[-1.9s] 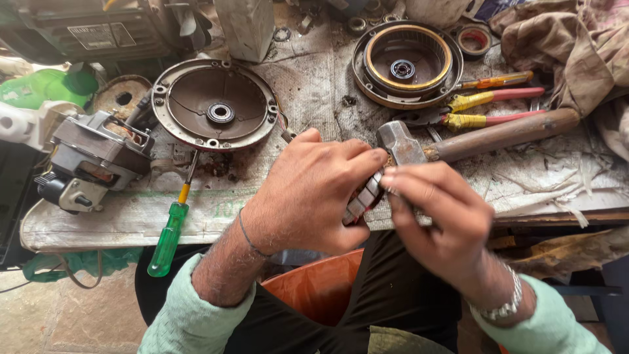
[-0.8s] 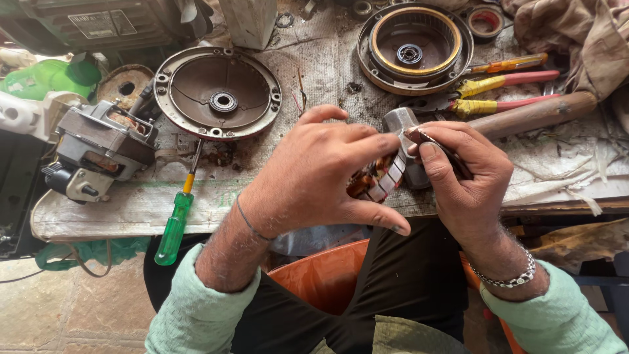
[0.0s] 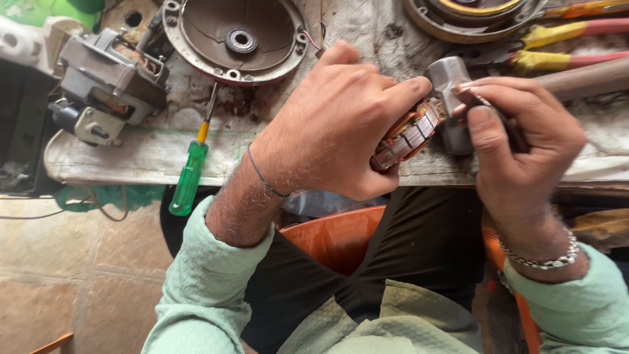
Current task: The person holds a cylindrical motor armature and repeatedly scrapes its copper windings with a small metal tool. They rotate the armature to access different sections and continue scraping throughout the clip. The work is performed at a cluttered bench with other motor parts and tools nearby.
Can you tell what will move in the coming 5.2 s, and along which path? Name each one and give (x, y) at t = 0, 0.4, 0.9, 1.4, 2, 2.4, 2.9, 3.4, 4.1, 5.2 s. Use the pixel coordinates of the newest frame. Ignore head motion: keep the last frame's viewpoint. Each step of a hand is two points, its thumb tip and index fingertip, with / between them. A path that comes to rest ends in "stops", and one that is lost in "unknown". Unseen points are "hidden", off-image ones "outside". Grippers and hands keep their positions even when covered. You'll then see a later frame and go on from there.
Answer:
copper-wound motor armature: (405, 136) (401, 113) (404, 112) (409, 118) (406, 114) (403, 110) (403, 108) (405, 114) stops
small metal scraping tool: (496, 116) (492, 113) (493, 110) (444, 143) (435, 137) (443, 120) (454, 139) (451, 134) (448, 142) (455, 130)
left hand: (384, 167)/(424, 83) (418, 154)/(416, 66) (424, 187)/(427, 62) (405, 143)/(430, 60) (411, 134)/(404, 94) (410, 130)/(404, 88) (422, 129)/(407, 79) (407, 132)/(413, 56) (411, 127)/(414, 78) (417, 130)/(419, 75)
right hand: (477, 104)/(471, 89) (475, 102)/(467, 91) (471, 96)/(469, 85) (434, 127)/(434, 109) (432, 121)/(429, 107) (423, 118)/(420, 105) (440, 120)/(437, 106) (432, 117)/(433, 97) (440, 118)/(430, 103) (433, 117)/(427, 102)

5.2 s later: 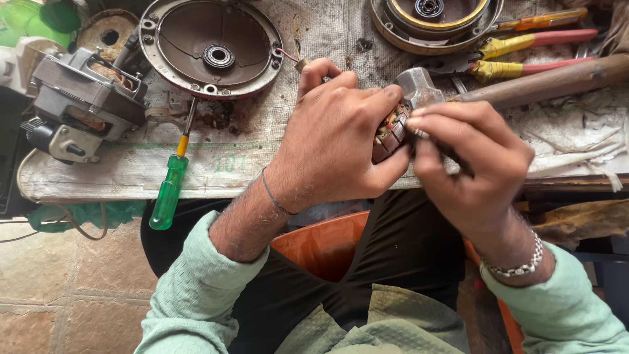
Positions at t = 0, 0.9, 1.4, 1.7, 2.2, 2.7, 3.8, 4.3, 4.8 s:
small metal scraping tool: (440, 149) (420, 181) (418, 184) (433, 169) (426, 176) (424, 179) (436, 172) (416, 194) (419, 196)
left hand: (402, 149)/(400, 94) (388, 158)/(398, 94) (388, 159)/(398, 99) (392, 163)/(396, 99) (383, 157)/(388, 116) (387, 160)/(390, 111) (394, 167)/(394, 114) (391, 167)/(396, 107) (396, 167)/(400, 105)
right hand: (417, 137)/(410, 122) (411, 159)/(404, 143) (411, 166)/(403, 150) (418, 149)/(407, 134) (412, 154)/(403, 140) (411, 156)/(401, 140) (421, 150)/(414, 135) (407, 168)/(401, 152) (408, 169)/(404, 153)

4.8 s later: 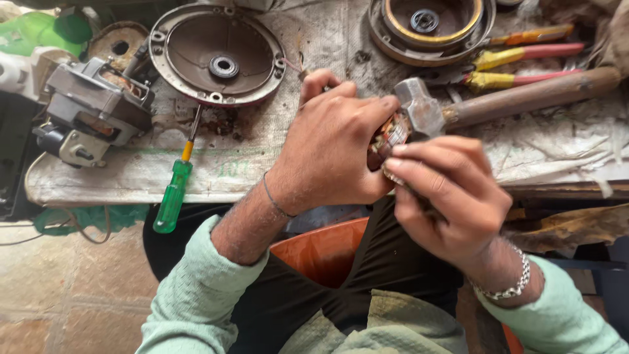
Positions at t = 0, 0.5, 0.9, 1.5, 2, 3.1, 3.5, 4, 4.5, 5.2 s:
copper-wound motor armature: (387, 138) (388, 139) (384, 143) (387, 141) (385, 144) (382, 151) (382, 151) (383, 155) stops
small metal scraping tool: (413, 194) (410, 196) (431, 173) (413, 192) (435, 150) (433, 165) (423, 188) (423, 189) (420, 201) (433, 167)
left hand: (391, 167)/(394, 107) (389, 168)/(392, 107) (391, 164)/(393, 108) (381, 167)/(387, 111) (390, 163)/(391, 109) (388, 176)/(391, 122) (386, 178)/(389, 127) (384, 183)/(387, 134) (387, 187)/(389, 133) (390, 179)/(393, 132)
right hand: (402, 167)/(398, 150) (402, 170)/(396, 152) (418, 153)/(412, 134) (410, 170)/(399, 152) (416, 143)/(408, 122) (416, 153)/(411, 130) (409, 163)/(403, 148) (407, 172)/(406, 152) (407, 175)/(402, 156) (415, 160)/(413, 138)

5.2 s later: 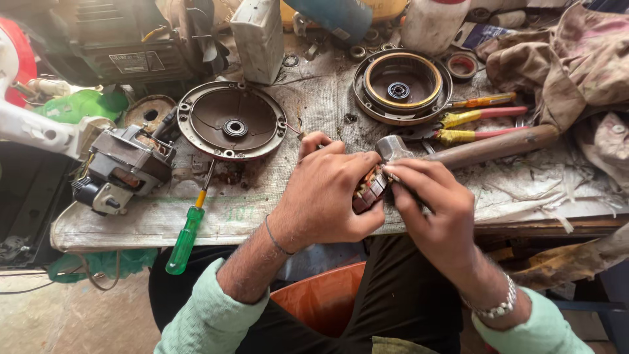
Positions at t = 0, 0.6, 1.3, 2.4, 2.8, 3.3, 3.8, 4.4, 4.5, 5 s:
small metal scraping tool: (411, 194) (408, 208) (399, 220) (393, 223) (404, 193) (396, 213) (402, 203) (394, 217) (402, 196) (388, 228)
right hand: (396, 189)/(391, 169) (397, 194)/(391, 179) (389, 201)/(382, 189) (387, 203)/(379, 189) (391, 188)/(386, 172) (388, 200)/(382, 185) (393, 193)/(388, 176) (384, 204)/(377, 188) (392, 192)/(386, 174) (383, 214)/(373, 194)

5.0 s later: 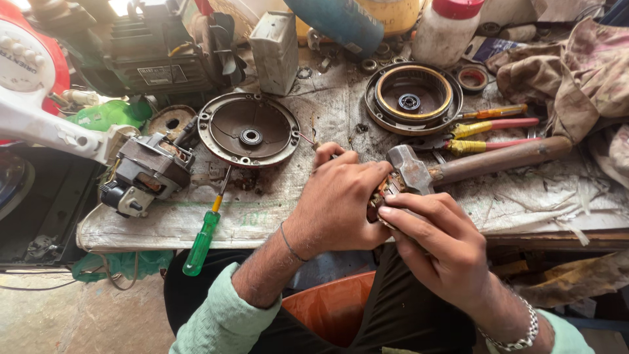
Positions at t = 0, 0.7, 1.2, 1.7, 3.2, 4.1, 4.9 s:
small metal scraping tool: (403, 236) (412, 219) (406, 234) (418, 203) (415, 221) (419, 210) (420, 202)
right hand: (397, 222)/(388, 202) (406, 206)/(396, 191) (401, 220)/(391, 201) (410, 199)/(403, 182) (405, 204)/(396, 186) (406, 199)/(403, 181) (404, 191)/(400, 173)

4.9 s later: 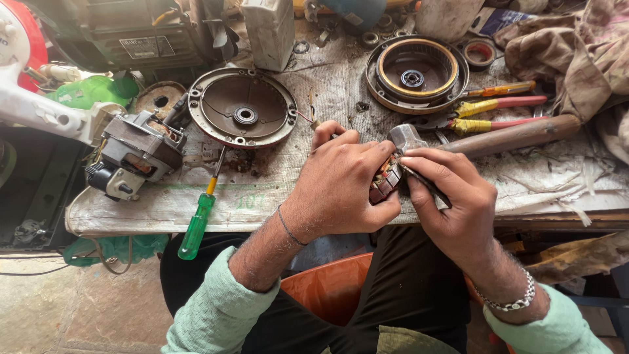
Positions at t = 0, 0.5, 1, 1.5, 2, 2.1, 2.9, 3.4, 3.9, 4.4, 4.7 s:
small metal scraping tool: (426, 185) (425, 185) (419, 198) (413, 210) (417, 213) (424, 186) stops
right hand: (409, 173)/(405, 154) (411, 172)/(407, 153) (405, 191)/(402, 171) (405, 200)/(400, 183) (404, 200)/(399, 182) (411, 174)/(406, 155) stops

